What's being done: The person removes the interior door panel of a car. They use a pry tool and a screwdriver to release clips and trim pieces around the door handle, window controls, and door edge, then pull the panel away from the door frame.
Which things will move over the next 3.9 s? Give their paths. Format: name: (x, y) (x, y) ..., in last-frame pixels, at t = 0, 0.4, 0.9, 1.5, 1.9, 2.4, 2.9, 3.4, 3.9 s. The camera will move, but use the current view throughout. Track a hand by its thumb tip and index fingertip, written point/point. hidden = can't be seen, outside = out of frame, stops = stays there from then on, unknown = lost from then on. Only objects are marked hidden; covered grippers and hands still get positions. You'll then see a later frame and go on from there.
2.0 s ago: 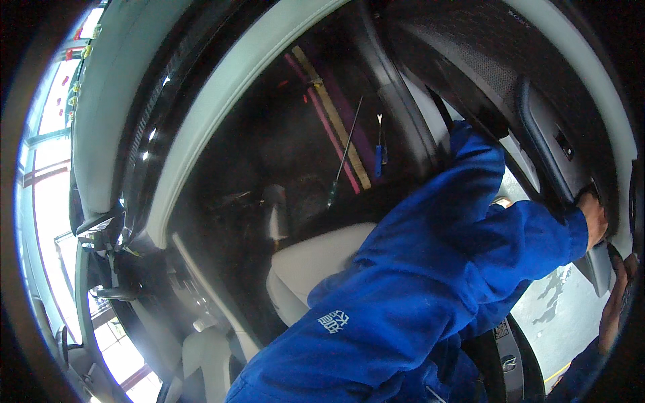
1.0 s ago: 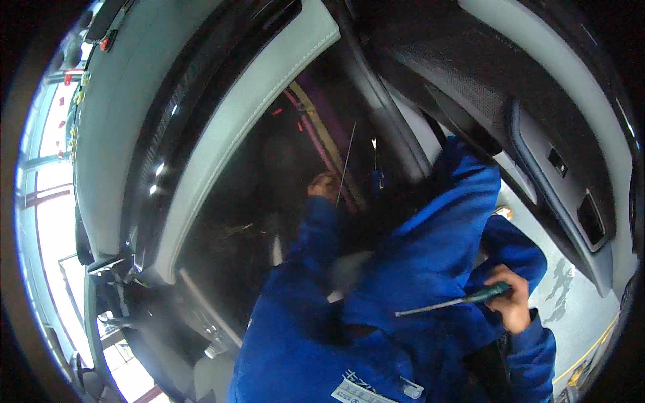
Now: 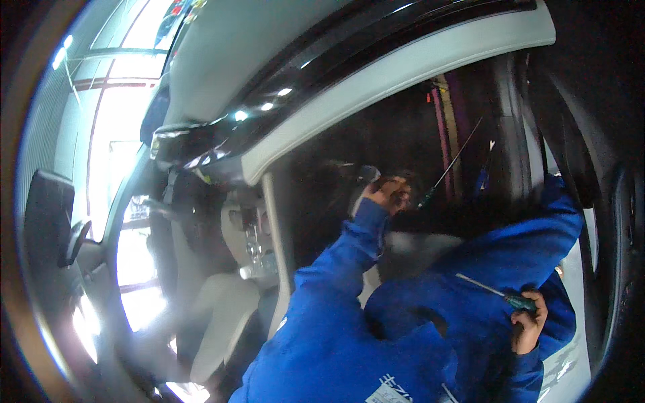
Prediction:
green-handled screwdriver: (506, 296) (507, 284) (500, 283) (497, 286) (503, 300) hidden hidden hidden hidden
left hand: (399, 189)/(400, 180) (247, 189)/(248, 185) (260, 160)/(254, 159) (248, 186)/(233, 181) (460, 298)/(470, 281) (442, 181)/(438, 180) (441, 182)/(437, 180) (430, 193)/(426, 190) (417, 206)/(417, 202)
right hand: (520, 313)/(526, 292) (520, 305)/(525, 284) (516, 305)/(520, 285) (511, 309)/(516, 289) (518, 319)/(527, 295) (612, 297)/(619, 298) (616, 291)/(621, 290) unknown

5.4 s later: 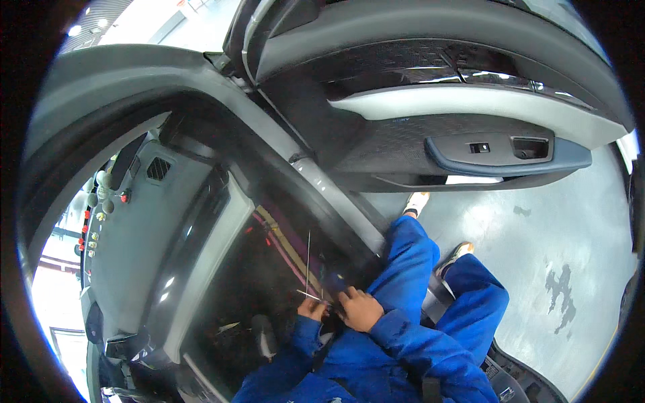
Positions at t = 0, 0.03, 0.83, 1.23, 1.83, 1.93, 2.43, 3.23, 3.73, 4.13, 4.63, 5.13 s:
small screwdriver with translucent blue handle: (322, 300) (324, 300) hidden hidden hidden hidden outside outside outside outside outside hidden
left hand: (323, 301)/(322, 298) (327, 301)/(325, 299) (347, 31)/outside (375, 22)/(307, 18) (363, 18)/(297, 0) (362, 17)/outside (360, 11)/outside (358, 15)/outside (357, 14)/(295, 1) (356, 17)/outside (325, 1)/outside (329, 25)/(300, 1)

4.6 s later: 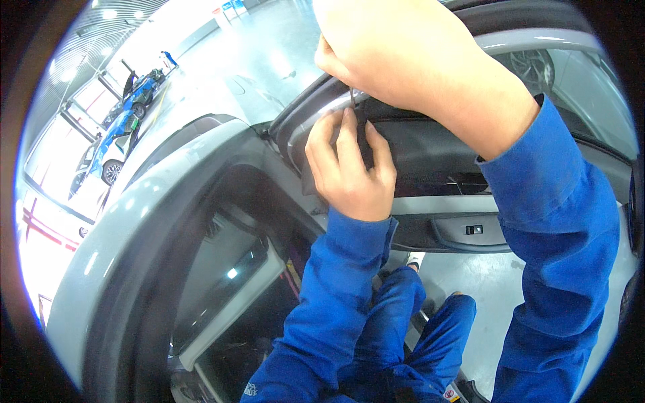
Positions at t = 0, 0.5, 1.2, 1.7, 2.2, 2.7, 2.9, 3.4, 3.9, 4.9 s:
small screwdriver with translucent blue handle: (352, 95) hidden hidden (342, 107) (341, 104) hidden hidden hidden hidden (385, 144)
left hand: (365, 129)/(347, 112) (365, 148)/(346, 125) (364, 148)/(345, 124) (364, 147)/(343, 124) (363, 147)/(342, 125) (368, 118)/(343, 109) (363, 111)/(347, 105) (360, 113)/(346, 109) (360, 113)/(345, 108) (343, 137)/(337, 109)
right hand: (342, 46)/(347, 27) (322, 96)/(320, 72) (325, 80)/(331, 59) (318, 57)/(321, 35) (318, 50)/(322, 33) (319, 50)/(323, 34) (317, 54)/(320, 39) (325, 64)/(324, 51) (315, 65)/(317, 60) (372, 139)/(374, 102)

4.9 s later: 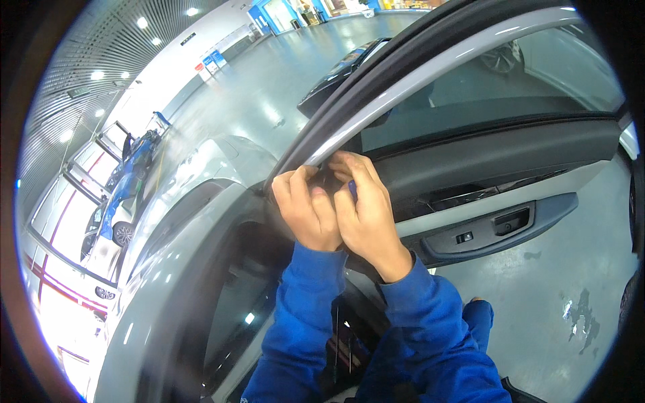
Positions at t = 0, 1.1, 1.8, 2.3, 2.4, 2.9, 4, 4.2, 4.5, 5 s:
small screwdriver with translucent blue handle: (353, 189) (349, 169) hidden hidden hidden (353, 152) (390, 171) (400, 169) (497, 173) hidden
blue-handled forked pry tool: hidden hidden hidden hidden hidden hidden (362, 347) (372, 337) (470, 243) (389, 187)
left hand: (319, 190)/(311, 167) (324, 165)/(311, 169) (317, 165)/(305, 168) (317, 164)/(305, 170) (319, 164)/(305, 170) (313, 207)/(297, 202) (368, 345)/(357, 344) (384, 329)/(366, 320) (458, 260)/(422, 207) (398, 213)/(341, 184)
right hand: (341, 187)/(336, 156) (341, 166)/(338, 155) (323, 163)/(327, 155) (324, 164)/(330, 160) (325, 165)/(331, 161) (338, 154)/(342, 152) (375, 174)/(370, 167) (388, 177)/(377, 173) (469, 199)/(448, 184) (439, 238)/(454, 174)

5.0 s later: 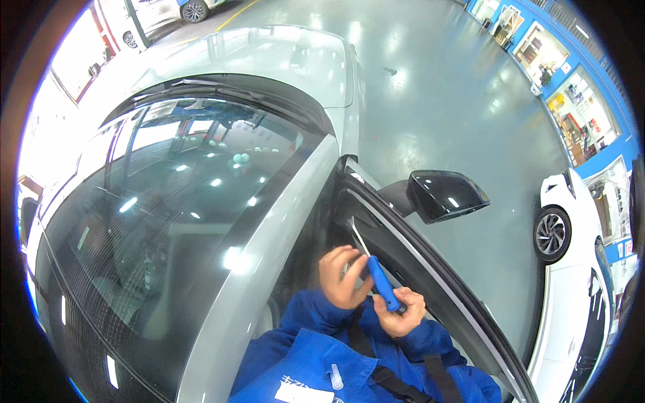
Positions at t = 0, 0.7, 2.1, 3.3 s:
blue-handled forked pry tool: (376, 270) (358, 256) (352, 245) (368, 228)
left hand: (369, 275)/(366, 255) (365, 255)/(362, 235) (363, 244)/(359, 221) (378, 227)/(373, 211)
right hand: (367, 300)/(393, 294) (355, 283)/(346, 270) (348, 256)/(340, 236) (359, 235)/(363, 217)

